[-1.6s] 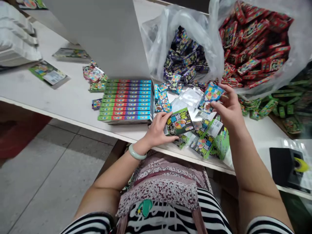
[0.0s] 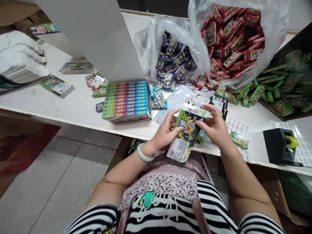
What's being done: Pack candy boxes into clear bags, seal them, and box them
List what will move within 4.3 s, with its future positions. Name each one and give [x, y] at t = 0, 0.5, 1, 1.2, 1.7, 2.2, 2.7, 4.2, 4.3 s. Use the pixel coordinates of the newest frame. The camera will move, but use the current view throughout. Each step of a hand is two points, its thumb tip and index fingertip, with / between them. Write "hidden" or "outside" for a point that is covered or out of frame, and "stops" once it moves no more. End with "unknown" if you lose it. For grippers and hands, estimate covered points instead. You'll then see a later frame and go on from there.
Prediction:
clear bag with green-black printed card: [184, 135] [185, 149] [185, 151] [186, 150] [185, 151] [187, 149] [187, 146] [187, 149] [187, 149]
blue candy box: [193, 114] [188, 130] [191, 134] [191, 133] [190, 136] hidden hidden hidden hidden
left hand: [183, 128]/[180, 111] [183, 141]/[183, 127] [187, 132]/[186, 132] [189, 127]/[186, 128] [185, 138]/[186, 139] [185, 130]/[185, 130] [185, 127]/[184, 125] [191, 131]/[189, 129] [190, 132]/[190, 130]
right hand: [196, 122]/[201, 109] [197, 134]/[195, 132] [195, 136]/[198, 135] [193, 131]/[197, 131] [195, 140]/[197, 141] [198, 133]/[195, 132] [248, 126]/[246, 125] [192, 128]/[196, 128] [191, 128]/[196, 128]

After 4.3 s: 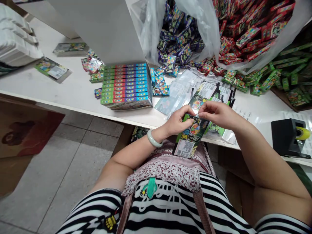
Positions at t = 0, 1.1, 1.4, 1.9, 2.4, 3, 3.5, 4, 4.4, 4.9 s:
clear bag with green-black printed card: [189, 137] [127, 79] [143, 91] [157, 90] [100, 32] [102, 47] [117, 59] [124, 62] stops
clear bag with green-black printed card: hidden hidden hidden hidden hidden hidden hidden hidden [199, 99] [209, 97]
left hand: [193, 119]/[193, 117] [112, 82]/[111, 71] [120, 77]/[123, 69] [163, 114]/[171, 112] [121, 97]/[122, 92] [119, 75]/[119, 67] [120, 76]/[120, 71] [121, 77]/[113, 64] [180, 112]/[183, 101] [191, 117]/[193, 98]
right hand: [194, 115]/[200, 116] [183, 99]/[182, 99] [171, 91]/[171, 93] [161, 84]/[164, 87] [120, 38]/[106, 24] [111, 43]/[104, 38] [124, 58]/[118, 57] [128, 80]/[124, 72] [203, 92]/[208, 80] [225, 77]/[226, 78]

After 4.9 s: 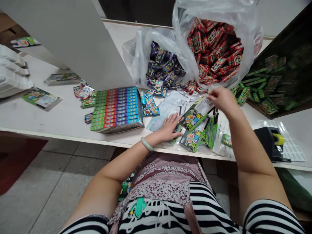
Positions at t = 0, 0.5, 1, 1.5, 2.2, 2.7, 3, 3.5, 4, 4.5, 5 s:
clear bag with green-black printed card: [196, 114] [190, 126] [182, 127] [186, 127] [182, 150] [179, 155] [180, 154] [179, 154] [178, 155] [178, 156] [182, 149]
left hand: [182, 134]/[182, 116] [184, 120]/[189, 115] [177, 121]/[182, 116] [175, 137]/[178, 132] [176, 140]/[174, 120] [174, 134]/[173, 137] [175, 134]/[175, 135] [178, 135]/[177, 133] [177, 132]/[173, 135] [178, 139]/[178, 138] [176, 126]/[173, 124]
right hand: [206, 97]/[208, 98] [196, 124]/[196, 122] [197, 119]/[195, 111] [189, 130]/[195, 129] [192, 144]/[198, 129] [192, 139]/[189, 137] [192, 135]/[192, 138] [190, 137]/[192, 135] [185, 135]/[188, 137] [189, 139]/[188, 139] [235, 124]/[232, 121]

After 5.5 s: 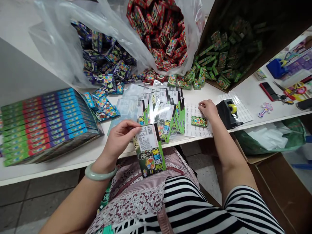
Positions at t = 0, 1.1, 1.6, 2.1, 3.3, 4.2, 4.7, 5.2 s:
clear bag with green-black printed card: [150, 150] [145, 157] [143, 156] [147, 148] [146, 126] [148, 123] stops
handful of green candy boxes: hidden hidden hidden [222, 57] [222, 57] [208, 69] [202, 75] [218, 54]
left hand: [140, 128]/[138, 128] [140, 132]/[139, 133] [142, 132]/[136, 131] [133, 124]/[134, 120] [138, 131]/[143, 116] unknown
right hand: [199, 107]/[199, 105] [138, 134]/[144, 129] [136, 132]/[141, 128] unknown

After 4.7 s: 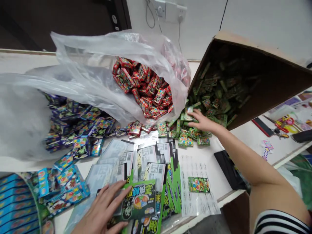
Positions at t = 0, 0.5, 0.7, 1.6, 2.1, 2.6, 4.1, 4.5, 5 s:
clear bag with green-black printed card: [134, 200] [133, 200] [133, 200] [135, 222] outside outside outside outside outside
green candy box: hidden hidden hidden [178, 198] outside outside [157, 228] outside outside
handful of green candy boxes: [195, 120] [208, 97] [200, 114] [194, 131] stops
left hand: [122, 216]/[129, 190] [122, 217]/[129, 190] [124, 215]/[130, 188] outside/[133, 205] outside/[118, 233] outside/[132, 214] outside/[130, 217] outside/[133, 220] outside/[131, 222]
right hand: [188, 125]/[186, 114] [209, 93]/[214, 86] [198, 112]/[198, 103] [178, 198]/[170, 173] outside/[149, 231] outside/[145, 226] outside/[150, 215] outside/[151, 228] outside/[152, 221]

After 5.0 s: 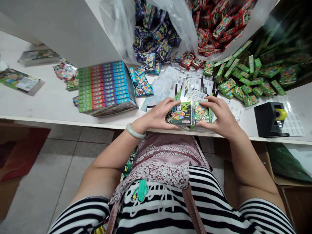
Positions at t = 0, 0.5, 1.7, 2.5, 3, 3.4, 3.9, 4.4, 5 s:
clear bag with green-black printed card: [176, 114] [175, 116] [170, 105] [167, 104] [168, 106] [166, 105] [169, 110] [172, 109] [161, 106]
green candy box: [201, 112] [197, 119] hidden hidden hidden hidden hidden hidden hidden
red candy box: hidden hidden hidden [196, 74] [198, 93] [195, 103] [191, 108] [185, 105] hidden
left hand: [177, 129]/[183, 102] [175, 130]/[183, 104] [175, 118]/[174, 91] [171, 117]/[168, 89] [171, 120]/[169, 94] [170, 120]/[167, 93] [171, 124]/[173, 97] [174, 125]/[174, 98] [168, 120]/[162, 94]
right hand: [195, 123]/[197, 103] [193, 131]/[192, 112] [193, 78]/[193, 74] [204, 66]/[206, 57] [203, 99]/[206, 97] [197, 112]/[192, 99] [195, 120]/[188, 107] [186, 116]/[182, 98] [172, 100]/[169, 94]

